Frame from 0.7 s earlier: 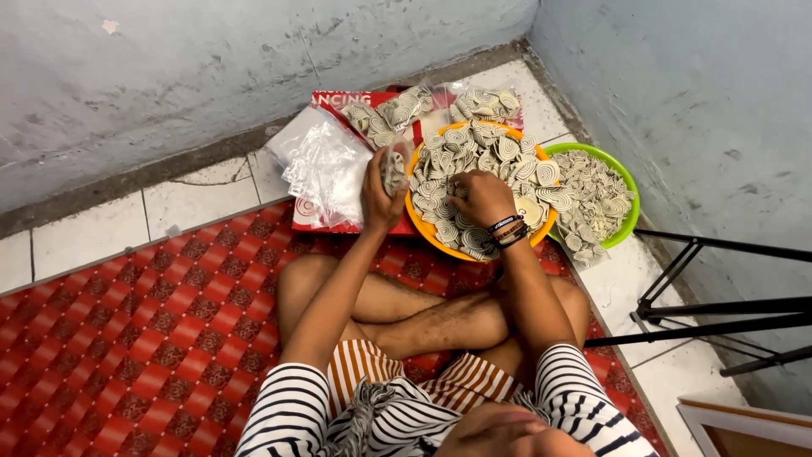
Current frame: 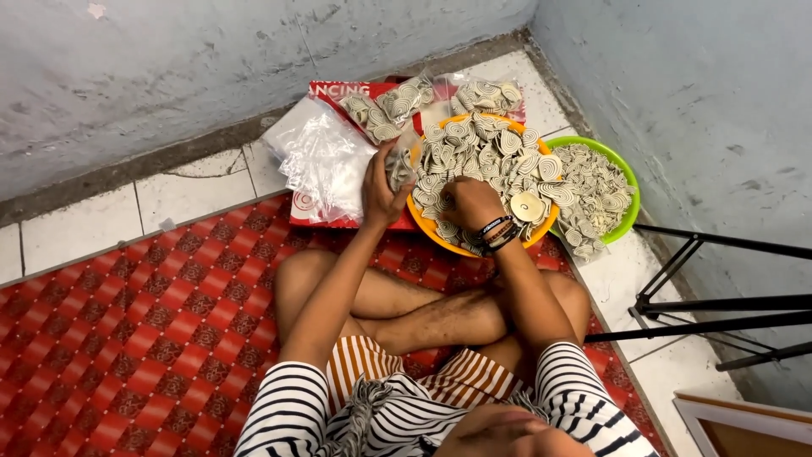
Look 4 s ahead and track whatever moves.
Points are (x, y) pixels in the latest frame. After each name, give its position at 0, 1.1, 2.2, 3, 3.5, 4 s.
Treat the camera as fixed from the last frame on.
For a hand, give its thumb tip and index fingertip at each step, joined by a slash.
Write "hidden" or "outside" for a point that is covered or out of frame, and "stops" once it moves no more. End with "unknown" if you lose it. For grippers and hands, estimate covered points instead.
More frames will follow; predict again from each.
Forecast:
small clear plastic bag of spiral crackers: (398, 169) (387, 156) (400, 169) (409, 171) stops
handful of spiral crackers: hidden hidden (479, 135) (556, 171) (558, 179) (539, 166)
left hand: (414, 181)/(395, 145) (398, 167)/(382, 142) (412, 181)/(396, 145) (422, 185)/(404, 148) stops
right hand: (443, 216)/(447, 199) (407, 143)/(408, 142) (481, 142)/(481, 119) (552, 180)/(569, 163) (558, 197)/(566, 175) (538, 166)/(542, 160)

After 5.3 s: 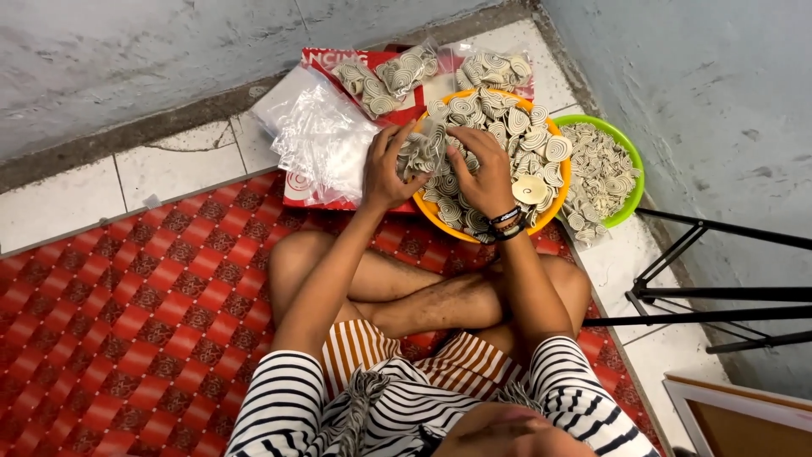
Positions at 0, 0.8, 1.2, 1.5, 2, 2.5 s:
left hand: (427, 178)/(414, 122) (424, 178)/(418, 125) (423, 177)/(418, 127) (424, 178)/(417, 124) (427, 164)/(410, 121) (429, 161)/(407, 120)
right hand: (451, 143)/(446, 130) (418, 177)/(428, 145) (424, 172)/(427, 151) (426, 173)/(428, 151) (440, 199)/(441, 176) (433, 197)/(430, 182)

